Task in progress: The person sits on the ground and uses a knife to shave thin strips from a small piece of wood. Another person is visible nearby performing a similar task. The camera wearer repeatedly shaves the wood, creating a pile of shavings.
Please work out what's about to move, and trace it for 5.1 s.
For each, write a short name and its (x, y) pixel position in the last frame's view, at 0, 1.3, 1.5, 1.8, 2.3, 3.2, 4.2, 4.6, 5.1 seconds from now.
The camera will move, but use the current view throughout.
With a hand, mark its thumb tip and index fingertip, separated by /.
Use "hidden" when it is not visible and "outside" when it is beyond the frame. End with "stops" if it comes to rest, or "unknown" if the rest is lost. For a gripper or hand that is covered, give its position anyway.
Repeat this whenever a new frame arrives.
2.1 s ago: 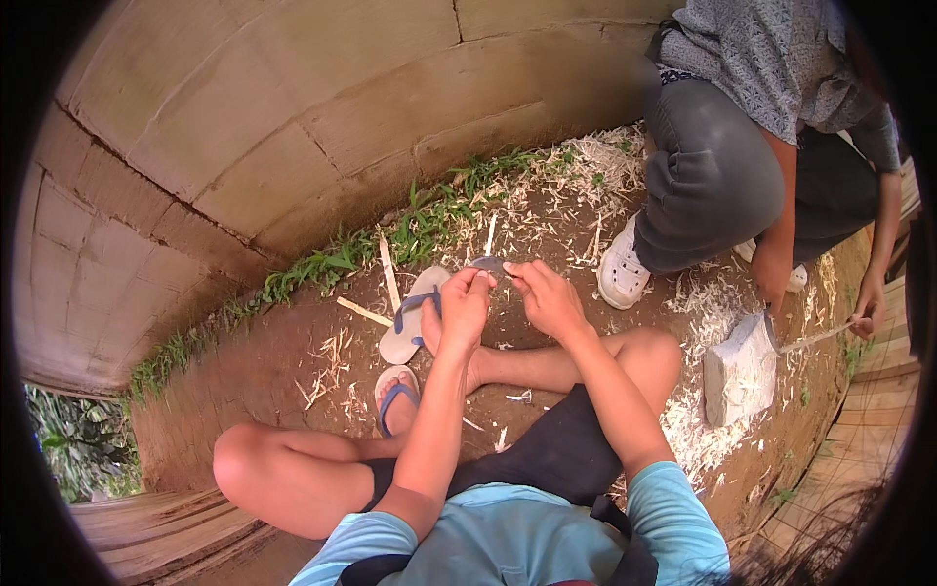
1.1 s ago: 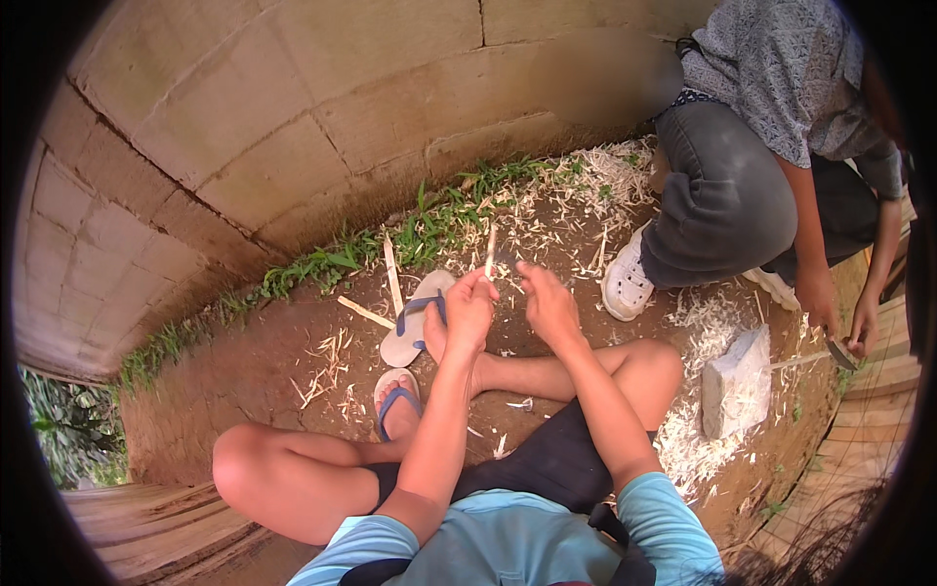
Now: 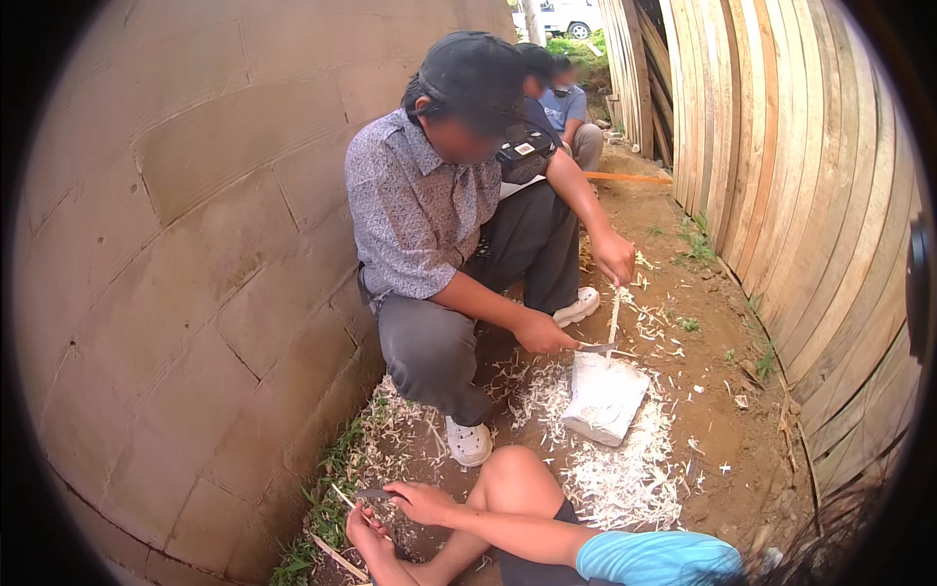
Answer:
thin pale wooden stick: (351, 504) (353, 508) (357, 508) (372, 509) (368, 508) (350, 509) (355, 507) (364, 504) (350, 513)
curved knife with wooden handle: (385, 495) (374, 507) (375, 509) (376, 482) (372, 504) (371, 509) (377, 504) (380, 495) (377, 506)
left hand: (354, 510)/(359, 505) (357, 516)/(360, 516) (362, 517)/(365, 516) (374, 517)/(380, 513) (370, 518)/(377, 514) (355, 520)/(358, 515) (361, 518)/(363, 512) (370, 516)/(373, 510) (357, 522)/(356, 516)
right hand: (396, 500)/(388, 487) (406, 509)/(371, 502) (408, 511)/(371, 504) (401, 485)/(373, 475) (399, 500)/(368, 491) (404, 510)/(370, 505) (405, 506)/(377, 500) (412, 498)/(381, 492) (401, 506)/(377, 502)

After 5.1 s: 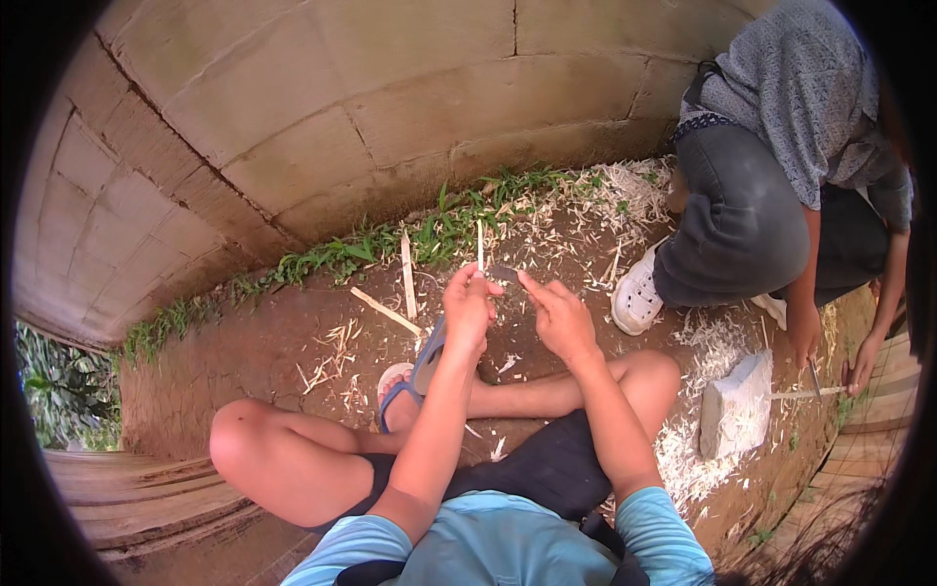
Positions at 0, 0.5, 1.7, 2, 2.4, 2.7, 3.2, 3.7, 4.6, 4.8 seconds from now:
thin pale wooden stick: (480, 256) (493, 258) (506, 247) (510, 253) (508, 252) (537, 273) (507, 253) (504, 257) stops
curved knife with wooden handle: (517, 277) (522, 277) (541, 263) (559, 255) (531, 272) (579, 246) (532, 270) (528, 272) (521, 277) (520, 280)
left hand: (479, 273)/(483, 264) (490, 276)/(489, 262) (506, 270)/(517, 264) (508, 272)/(516, 266) (503, 272)/(505, 270) (527, 287)/(533, 285) (500, 268)/(508, 270) (498, 276)/(512, 279) (494, 274)/(501, 269) (494, 279)/(500, 272)
right hand: (538, 301)/(522, 275) (543, 303)/(526, 274) (561, 289)/(551, 255) (571, 286)/(562, 256) (552, 300)/(534, 269) (583, 262)/(581, 232) (548, 294)/(533, 265) (552, 299)/(531, 265) (542, 294)/(525, 269) (544, 300)/(522, 273)

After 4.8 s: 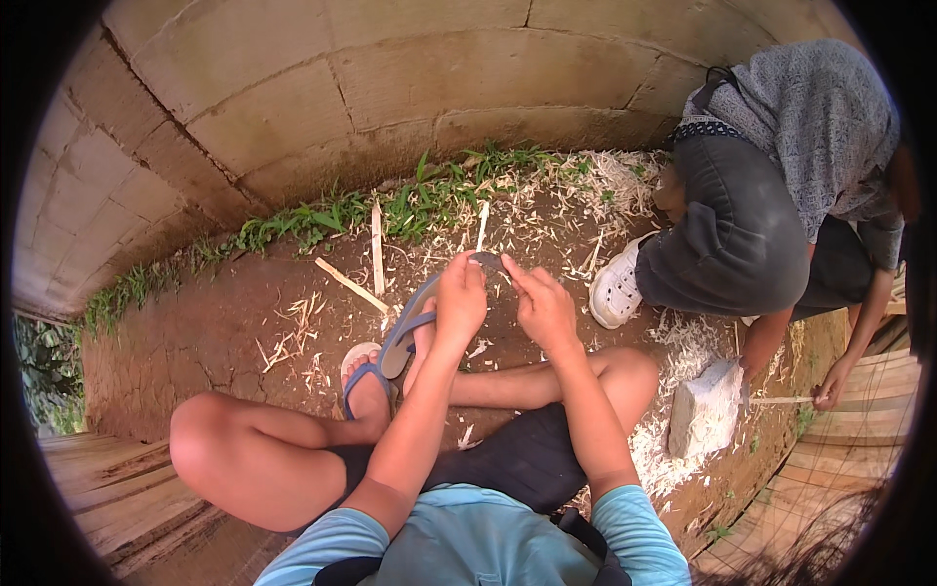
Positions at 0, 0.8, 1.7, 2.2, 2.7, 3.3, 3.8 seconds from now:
thin pale wooden stick: (480, 242) (490, 238) (474, 243) (488, 236) (509, 240) (492, 240) (499, 261)
curved knife with wooden handle: (502, 265) (514, 256) (512, 257) (514, 265) (540, 250) (505, 268) (504, 285)
left hand: (474, 261)/(480, 254) (482, 259)/(493, 255) (473, 256)/(477, 250) (483, 256)/(494, 242) (507, 268)/(518, 256) (485, 267)/(492, 261) (488, 280)/(497, 277)
right hand: (526, 288)/(506, 258) (531, 283)/(520, 254) (528, 282)/(519, 252) (529, 286)/(520, 256) (546, 274)/(544, 241) (514, 285)/(508, 257) (500, 301)/(506, 273)

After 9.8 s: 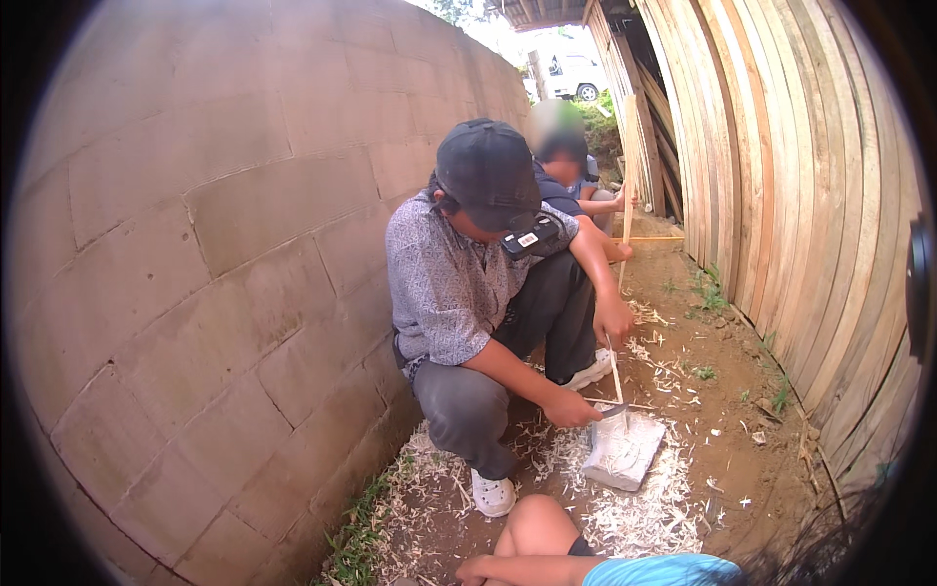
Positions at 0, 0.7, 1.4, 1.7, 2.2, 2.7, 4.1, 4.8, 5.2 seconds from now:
thin pale wooden stick: hidden (431, 584) (399, 584) outside outside (426, 583) (424, 573) (392, 546) (360, 545)
curved knife with wooden handle: hidden outside (451, 581) (435, 562) (435, 562) (435, 562) (435, 562) (434, 551) (440, 525)
left hand: (448, 569)/(455, 572) (442, 569)/(450, 573) (425, 578)/(434, 580) (424, 585)/outside outside (442, 580)/(441, 583) (430, 578)/(438, 581) (391, 558)/(396, 556) (366, 561)/(362, 553)
right hand: outside/(469, 582) outside/(468, 583) (466, 579)/(468, 576) (458, 583)/(460, 579) outside/(466, 585) outside (455, 564)/(451, 552) (444, 550)/(435, 540) (441, 531)/(430, 514)

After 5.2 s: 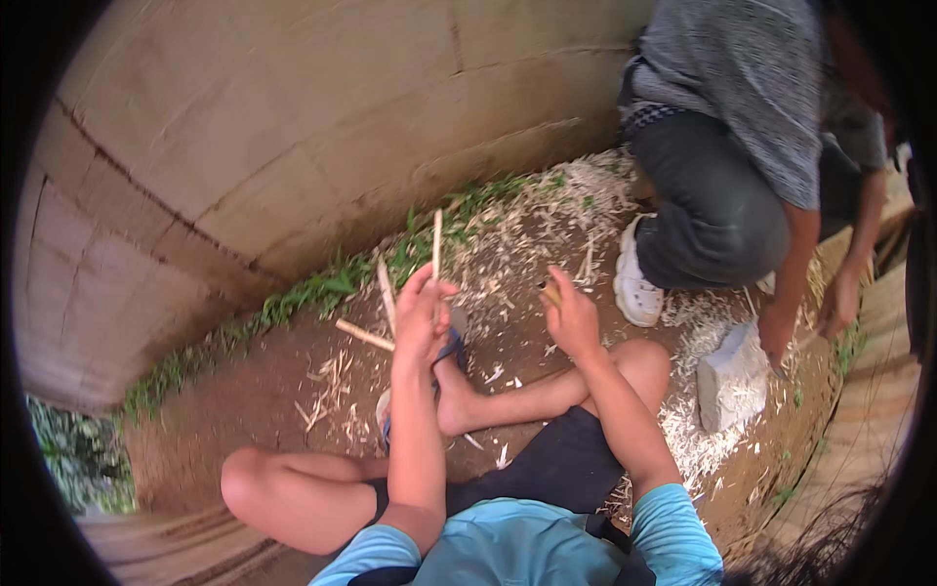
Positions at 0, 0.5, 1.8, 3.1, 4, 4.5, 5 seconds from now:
thin pale wooden stick: (436, 256) (436, 258) (452, 271) (444, 269) (453, 273) (437, 273) (466, 270)
curved knife with wooden handle: (545, 289) (491, 282) (496, 275) (484, 290) (478, 294) (481, 298) (502, 288)
left hand: (431, 282)/(432, 266) (431, 282)/(438, 268) (449, 291)/(452, 279) (448, 290)/(458, 299) (455, 296)/(464, 302) (443, 292)/(452, 299) (469, 296)/(477, 304)
right hand: (541, 297)/(547, 269) (506, 300)/(503, 272) (517, 296)/(504, 273) (505, 310)/(490, 286) (495, 315)/(483, 292) (490, 312)/(489, 292) (501, 297)/(514, 292)

